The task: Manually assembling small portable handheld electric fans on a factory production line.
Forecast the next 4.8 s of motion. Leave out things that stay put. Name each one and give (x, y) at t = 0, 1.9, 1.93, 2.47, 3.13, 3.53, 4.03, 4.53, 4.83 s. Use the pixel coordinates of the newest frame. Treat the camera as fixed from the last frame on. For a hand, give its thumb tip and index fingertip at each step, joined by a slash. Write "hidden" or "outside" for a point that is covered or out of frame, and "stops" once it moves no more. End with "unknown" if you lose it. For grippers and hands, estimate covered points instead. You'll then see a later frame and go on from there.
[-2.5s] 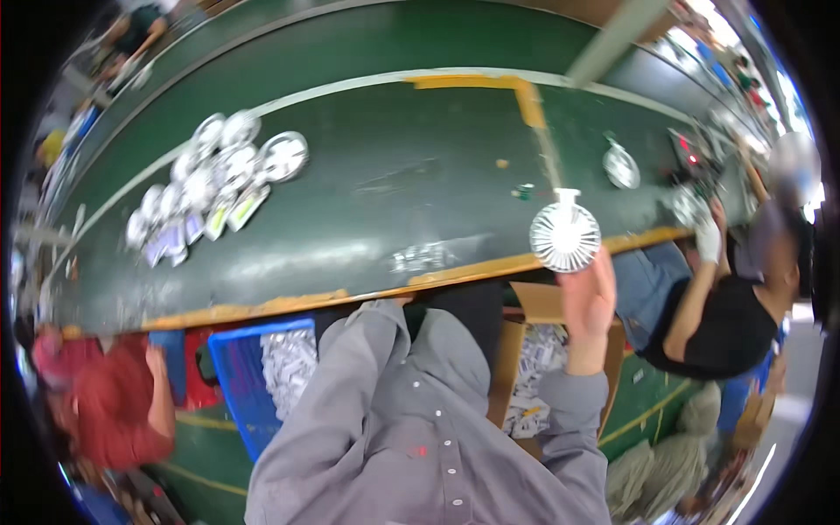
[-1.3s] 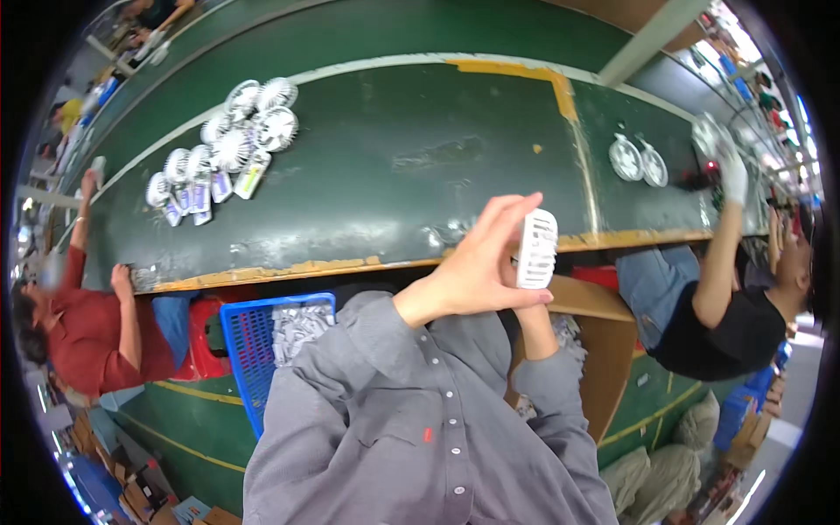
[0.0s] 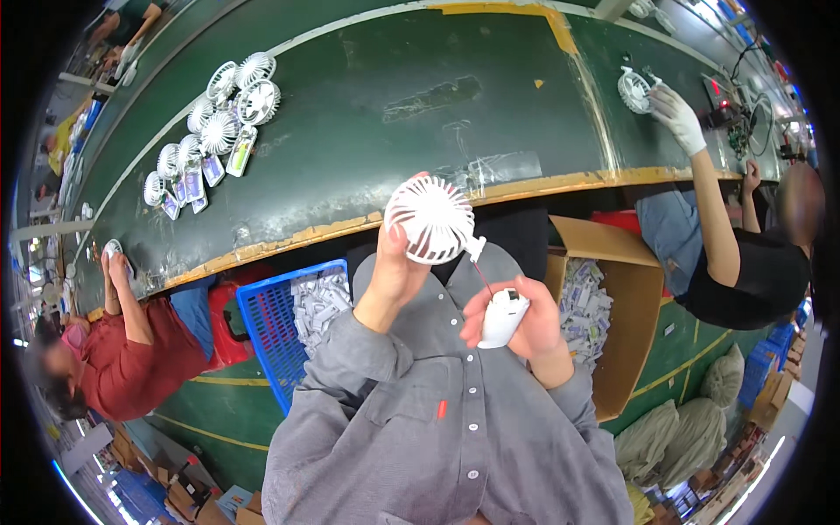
white fan head with circuit board: (429, 219) (413, 213) (419, 221) (547, 207) (637, 152) (641, 102) stops
white fan handle with battery: (503, 319) (590, 337) (590, 337) hidden hidden hidden hidden hidden hidden
white fan head with circuit board: (259, 101) (259, 101) (259, 101) (259, 101) (344, 105) (454, 122) (486, 185) (463, 205) (447, 214)
white fan handle with green battery: (241, 151) (241, 151) (241, 151) (241, 151) hidden hidden (506, 242) (577, 264) (579, 266)
left hand: (389, 226)/(421, 177) (411, 219)/(402, 209) (404, 215)/(398, 204) (438, 162)/(447, 129) (352, 140)/(317, 119) (457, 150)/(428, 118) (468, 231)/(496, 195) (440, 219)/(464, 208) (511, 267)/(529, 232)
right hand: (517, 275)/(466, 308) (594, 313)/(594, 312) (592, 313)/(597, 310) (588, 231)/(571, 214) (655, 173)/(649, 159) (631, 132)/(648, 114) (489, 250)/(507, 216) (606, 269)/(554, 263) (634, 258)/(566, 262)

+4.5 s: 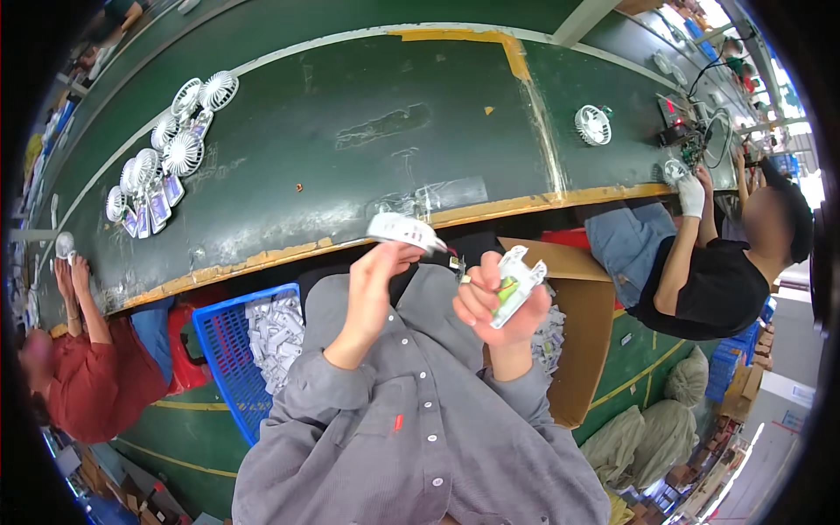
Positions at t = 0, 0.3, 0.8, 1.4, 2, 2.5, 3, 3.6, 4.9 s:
white fan head with circuit board: (406, 234) (390, 242) (360, 259) (318, 282) (459, 258) (598, 236) (619, 249) (571, 234) (606, 108)
white fan handle with green battery: (517, 285) (512, 290) (453, 361) hidden hidden hidden hidden hidden hidden
white fan head with circuit board: (182, 154) (182, 154) (182, 154) (182, 154) (182, 154) (182, 154) (182, 154) (214, 149) (388, 208)
white fan handle with purple battery: (172, 189) (172, 189) (172, 189) (172, 189) (172, 189) (172, 189) (172, 189) hidden (441, 307)
left hand: (384, 246)/(407, 236) (453, 291)/(468, 257) (451, 338)/(456, 328) (320, 318)/(318, 307) (392, 222)/(387, 180) (352, 212)/(320, 166) (317, 80)/(297, 46) (223, 147)/(211, 124) (336, 180)/(368, 158)
right hand: (545, 288)/(494, 286) (573, 276)/(506, 284) (473, 336)/(448, 323) (547, 349)/(547, 344) (469, 262)/(470, 236) (576, 248)/(548, 224) (582, 260)/(558, 243) (552, 242)/(536, 237) (491, 274)/(468, 293)

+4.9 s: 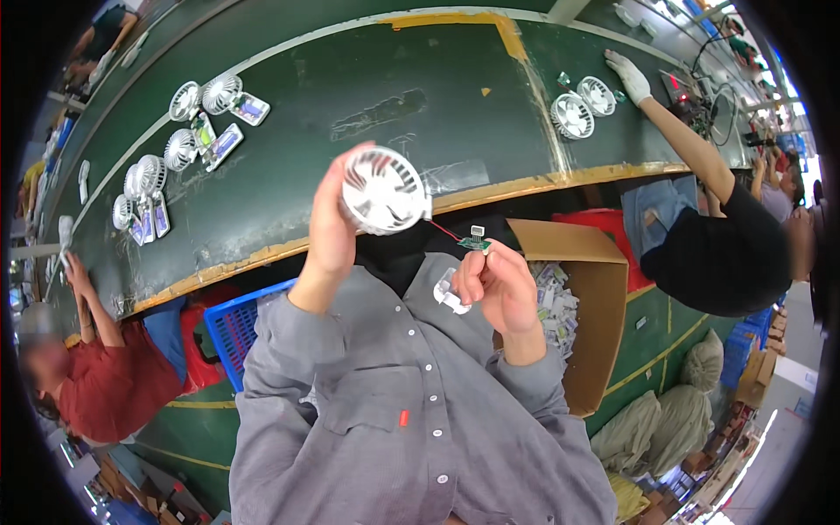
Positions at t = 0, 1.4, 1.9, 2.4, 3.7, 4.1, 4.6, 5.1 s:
white fan head with circuit board: (385, 190) (430, 268) (530, 239) (608, 174) (596, 131) (599, 109) stops
white fan handle with purple battery: (451, 293) (565, 351) hidden hidden hidden hidden hidden hidden
white fan head with circuit board: (181, 148) (181, 148) (181, 148) (181, 148) (215, 155) (344, 178) (437, 283) (474, 226)
white fan handle with purple battery: (223, 144) (223, 144) (223, 144) (223, 144) (287, 138) (429, 170) (538, 206) (511, 223)
left hand: (335, 166)/(367, 142) (402, 255)/(407, 249) (553, 204)/(556, 183) (435, 87)/(436, 47) (306, 150)/(289, 129) (435, 180)/(429, 134) (462, 268)/(464, 228) (460, 278)/(453, 235)
right hand: (498, 256)/(475, 276) (566, 331)/(559, 336) (495, 253)/(529, 203) (597, 183)/(571, 167) (599, 143)/(603, 144) (430, 217)/(450, 159) (512, 228)/(501, 206) (474, 248)/(478, 228)

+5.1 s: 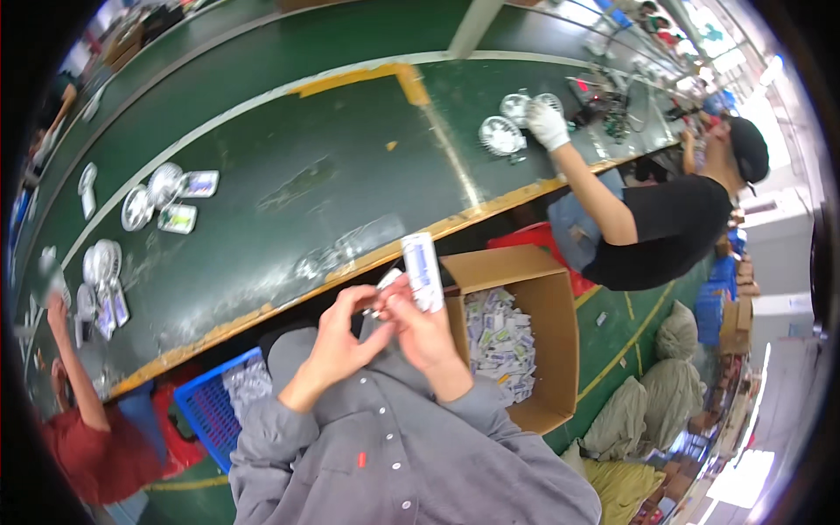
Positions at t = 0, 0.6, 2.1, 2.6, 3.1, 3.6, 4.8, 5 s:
white fan head with circuit board: (390, 281) hidden (341, 327) (378, 375) (466, 278) (486, 219) (504, 135) (504, 135)
white fan head with circuit board: (165, 184) (165, 184) (165, 184) (165, 184) (165, 184) (236, 173) (317, 296) (326, 307)
white fan handle with purple battery: (199, 184) (199, 184) (199, 184) (199, 184) (199, 184) (281, 208) (366, 301) (374, 320)
left hand: (391, 327)/(376, 290) (357, 341)/(362, 322) (338, 352)/(343, 343) (341, 289)/(342, 279) (313, 171)/(300, 140) (283, 211)/(267, 179) (337, 308)/(329, 261) (337, 314)/(334, 271)
right hand: (397, 298)/(398, 279) (377, 340)/(379, 306) (494, 348)/(500, 343) (372, 342)/(358, 330) (456, 270)/(423, 275) (477, 216)/(469, 212) (371, 313)/(372, 277) (383, 339)/(380, 308)

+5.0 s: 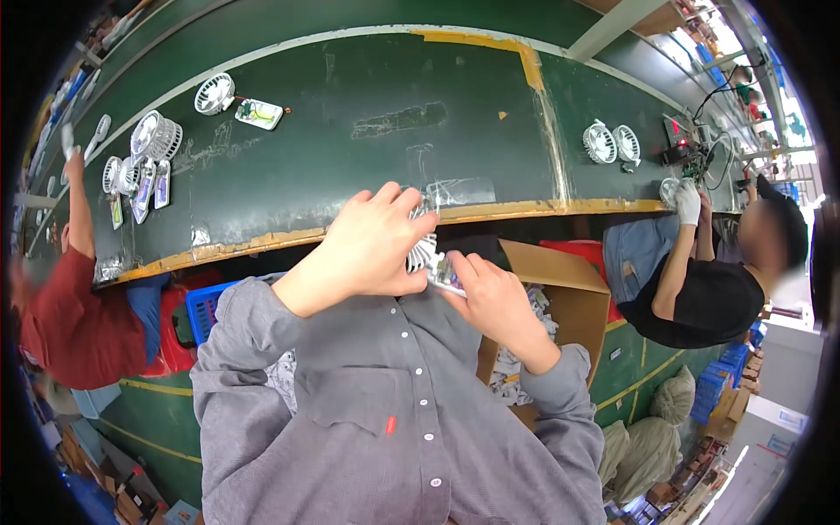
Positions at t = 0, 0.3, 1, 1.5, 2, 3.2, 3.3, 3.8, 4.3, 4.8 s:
white fan head with circuit board: (420, 241) (408, 238) (419, 271) (437, 295) (455, 277) (549, 246) (563, 260) (569, 215) (591, 149) (591, 147)
white fan handle with purple battery: (446, 274) (456, 307) (486, 308) (469, 327) (466, 342) hidden hidden hidden hidden hidden
white fan head with circuit board: (214, 93) (214, 93) (214, 93) (214, 93) (214, 93) (214, 93) (214, 93) (340, 66) (474, 60) (506, 131)
white fan handle with green battery: (259, 114) (259, 114) (259, 114) (259, 114) (259, 114) (259, 114) (259, 114) (330, 113) (530, 130) (460, 255)
left hand: (413, 257)/(425, 212) (405, 257)/(425, 210) (415, 295)/(448, 246) (439, 312)/(457, 292) (431, 311)/(444, 301) (501, 260)/(527, 232) (455, 186)/(469, 136) (362, 88)/(331, 47) (487, 111)/(461, 21) (504, 202)/(508, 79)
right hand: (444, 298)/(452, 265) (445, 334)/(434, 302) (484, 277)/(462, 299) (456, 299)/(444, 324) (442, 312)/(431, 346) (529, 249)/(509, 223) (562, 251)/(518, 233) (567, 214)/(558, 202) (589, 160)/(614, 164) (499, 248)/(445, 216)

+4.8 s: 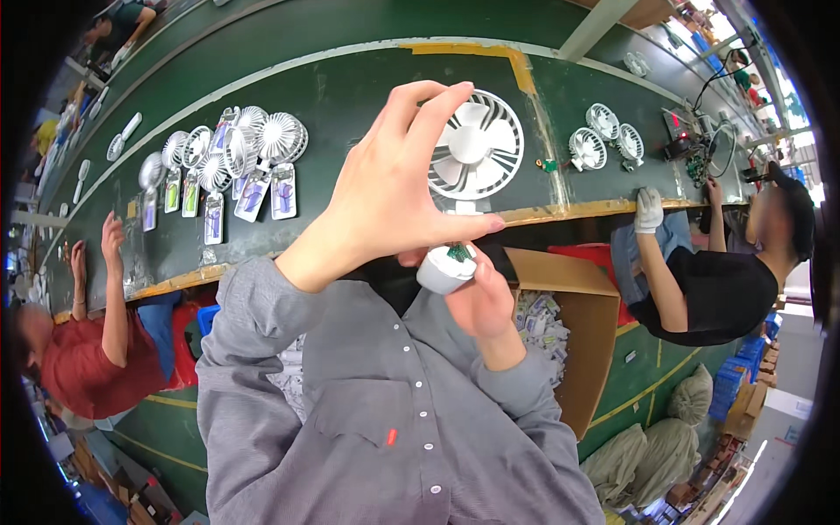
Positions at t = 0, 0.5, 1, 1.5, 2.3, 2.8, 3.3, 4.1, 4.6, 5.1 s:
white fan head with circuit board: (470, 144) (416, 221) (434, 287) (453, 356) (520, 289) (581, 208) (606, 185) stops
white fan handle with green battery: (446, 268) (474, 330) (496, 354) (525, 424) hidden hidden hidden hidden hidden hidden
white handheld fan with purple battery: (280, 136) (280, 136) (280, 136) (280, 136) (280, 136) (280, 136) (280, 136) (280, 136) (315, 155) (259, 183)
left hand: (482, 214)/(472, 91) (435, 263)/(409, 186) (464, 320)/(490, 310) (435, 315)/(447, 309) (551, 268)/(566, 262) (526, 192)/(537, 164) (536, 189)/(545, 157) (392, 74)/(381, 42) (331, 173)/(315, 127) (450, 300)/(385, 177)
right hand: (482, 259)/(430, 230) (483, 302)/(448, 317) (484, 322)/(474, 354) (524, 398)/(520, 427) (473, 310)/(487, 270) (587, 221)/(573, 215) (602, 196)/(605, 191) (539, 296)/(559, 284) (490, 271)/(490, 254) (416, 271)/(422, 223)

